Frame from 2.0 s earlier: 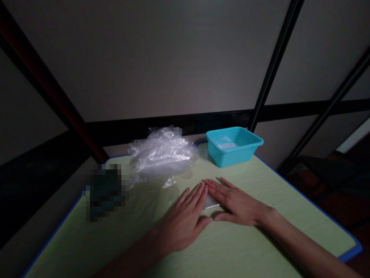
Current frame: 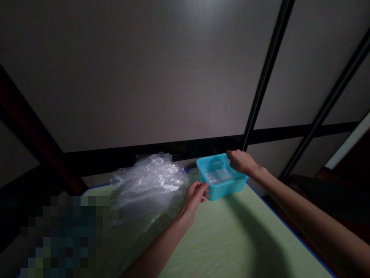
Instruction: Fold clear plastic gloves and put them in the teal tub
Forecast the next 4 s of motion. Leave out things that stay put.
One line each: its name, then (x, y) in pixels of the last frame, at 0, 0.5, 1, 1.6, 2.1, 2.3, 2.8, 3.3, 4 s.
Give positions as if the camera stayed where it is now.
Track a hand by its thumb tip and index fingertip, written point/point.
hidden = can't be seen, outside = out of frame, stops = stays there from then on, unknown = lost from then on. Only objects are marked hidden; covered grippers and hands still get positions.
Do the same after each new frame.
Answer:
folded clear plastic glove: (221, 172) (215, 176) hidden hidden hidden hidden hidden hidden hidden
clear plastic glove: hidden hidden hidden (140, 230) (137, 233) (135, 231) (140, 180) (179, 242) (190, 259)
left hand: (208, 183)/(206, 188) (201, 187)/(201, 189) (206, 237)/(206, 237) (189, 277)/outside (189, 277)/outside (188, 275)/outside (177, 252)/(179, 235) (151, 214)/(169, 214) (197, 231)/(202, 216)
right hand: (231, 162)/(227, 160) (215, 169)/(217, 172) (211, 163)/(208, 164) (156, 209)/(158, 202) (151, 252)/(145, 233) (150, 218)/(149, 220) (145, 144)/(146, 151) outside (207, 231)/(203, 199)

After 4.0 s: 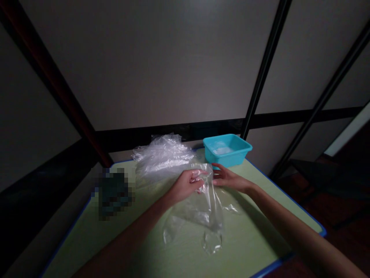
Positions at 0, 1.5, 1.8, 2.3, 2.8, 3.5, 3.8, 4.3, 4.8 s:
clear plastic glove: (199, 207) (205, 232) (204, 229) (206, 228) (208, 224) (205, 215) (207, 215) (204, 205) (205, 202)
left hand: (206, 184)/(209, 176) (194, 188)/(194, 183) (182, 196)/(184, 187) (198, 204)/(196, 209) (189, 214)/(193, 204) (189, 207)/(194, 195) (202, 248)/(209, 234) (193, 210)/(201, 200) (209, 243)/(211, 209)
right hand: (212, 186)/(209, 168) (257, 229)/(256, 226) (212, 217)/(205, 208) (206, 212)/(200, 207) (214, 208)/(207, 193) (230, 211)/(222, 205) (227, 229)/(225, 232) (219, 204)/(213, 200) (232, 200)/(229, 188)

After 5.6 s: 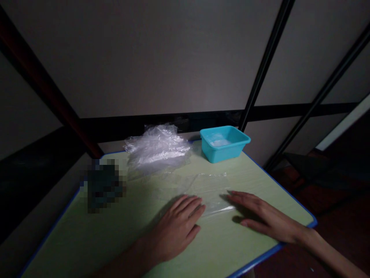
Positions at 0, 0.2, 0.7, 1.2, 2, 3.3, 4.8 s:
clear plastic glove: (205, 196) (206, 198) (201, 201) (201, 201) (202, 201) (207, 219) (210, 223)
left hand: (199, 228)/(208, 209) (198, 220)/(203, 206) (213, 227)/(211, 199) (234, 263)/(227, 211) unknown
right hand: (243, 225)/(228, 199) (246, 238)/(229, 209) (233, 225)/(222, 215) (238, 220)/(226, 210) (243, 269)/(219, 229) outside/(224, 249) (238, 233)/(226, 228)

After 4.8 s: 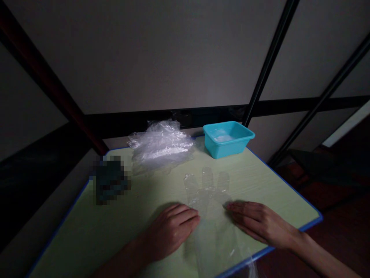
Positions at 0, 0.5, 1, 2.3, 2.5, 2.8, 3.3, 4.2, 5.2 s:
clear plastic glove: (213, 216) (210, 194) (210, 190) (208, 187) (207, 188) (206, 191) (208, 192) (217, 192) (208, 208)
left hand: (196, 226)/(204, 223) (194, 200)/(195, 210) (193, 194)/(192, 182) (186, 201)/(183, 177) (184, 201)/(182, 178) (182, 204)/(184, 181) (185, 218)/(195, 205) (195, 184)/(192, 192) (212, 172)/(210, 167)
right hand: (240, 226)/(229, 221) (230, 192)/(232, 201) (229, 190)/(230, 182) (234, 205)/(228, 201) (234, 207)/(226, 206) (236, 213)/(227, 215) (235, 222)/(226, 213) (245, 185)/(241, 191) (237, 207)/(240, 208)

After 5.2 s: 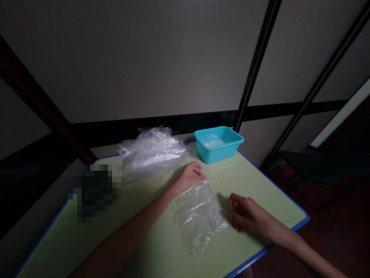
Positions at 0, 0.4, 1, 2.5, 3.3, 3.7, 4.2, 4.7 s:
clear plastic glove: (200, 216) (200, 216) (197, 216) (204, 216) (200, 214) (198, 213) (194, 196) (191, 196)
left hand: (205, 178)/(203, 172) (195, 213)/(194, 187) (184, 225)/(184, 195) (192, 219)/(195, 197) (185, 216)/(192, 214) (182, 216)/(189, 215) (177, 203)/(178, 193) (174, 199)/(176, 186)
right hand: (229, 213)/(231, 214) (204, 211)/(199, 185) (207, 217)/(201, 187) (222, 220)/(211, 197) (235, 228)/(223, 223) (224, 215)/(212, 211) (208, 185)/(209, 181) (208, 189)/(202, 177)

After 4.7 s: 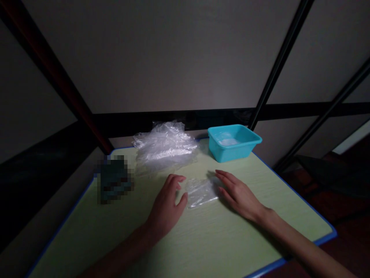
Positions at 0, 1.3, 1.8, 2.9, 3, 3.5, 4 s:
clear plastic glove: (203, 192) (206, 204) (205, 202) (198, 193) (198, 194) (201, 200) (201, 199)
left hand: (186, 194)/(189, 182) (176, 187)/(182, 172) (199, 224)/(205, 219) (192, 196)/(187, 180) (192, 195)/(187, 179) (204, 218)/(204, 189) (202, 224)/(202, 192)
right hand: (221, 188)/(214, 175) (228, 208)/(219, 198) (224, 217)/(226, 218) (203, 204)/(198, 183) (200, 216)/(197, 187) stops

